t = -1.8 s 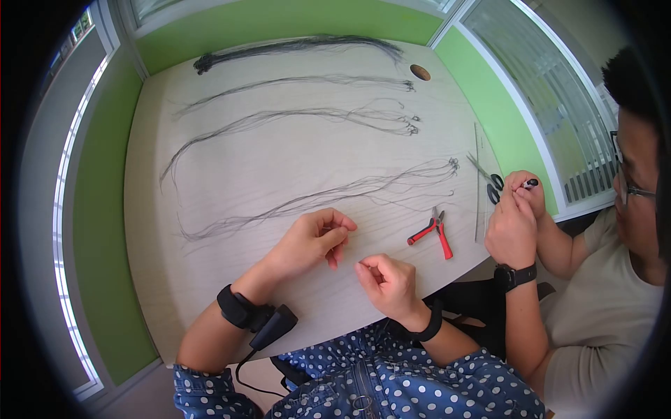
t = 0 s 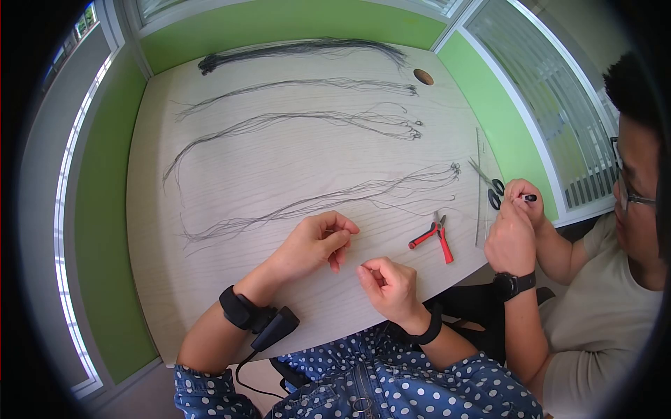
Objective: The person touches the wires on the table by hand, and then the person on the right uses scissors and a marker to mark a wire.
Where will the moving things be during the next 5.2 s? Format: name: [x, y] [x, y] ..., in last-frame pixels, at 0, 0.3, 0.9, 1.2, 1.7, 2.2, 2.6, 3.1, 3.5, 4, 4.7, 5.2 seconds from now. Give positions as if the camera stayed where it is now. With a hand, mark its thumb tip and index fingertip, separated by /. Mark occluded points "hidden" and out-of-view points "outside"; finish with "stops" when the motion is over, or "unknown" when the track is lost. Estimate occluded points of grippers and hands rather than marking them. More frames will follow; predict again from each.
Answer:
left hand: [349, 234]/[355, 235] [348, 235]/[354, 236] [353, 269]/[359, 267] [339, 268]/[342, 266] [324, 253]/[331, 257] [322, 262]/[330, 260] [324, 262]/[330, 263] [324, 253]/[329, 259] stops

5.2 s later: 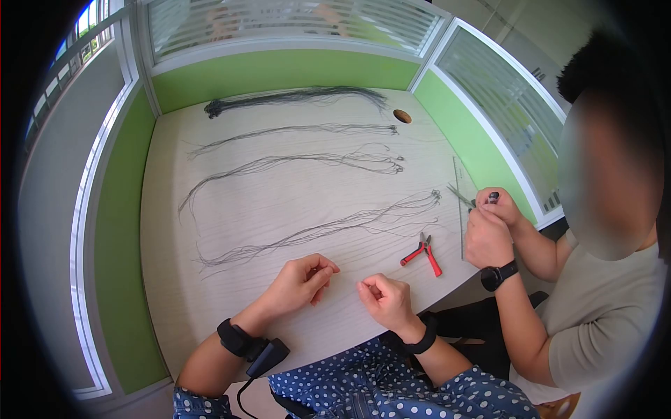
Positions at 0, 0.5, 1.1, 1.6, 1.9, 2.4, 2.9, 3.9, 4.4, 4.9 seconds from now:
right hand: [359, 285]/[367, 287] [360, 285]/[367, 287] [360, 284]/[367, 286] [395, 270]/[400, 270] [411, 266]/[410, 274] [439, 250]/[437, 247] [459, 219]/[443, 224] [370, 286]/[376, 280] stops

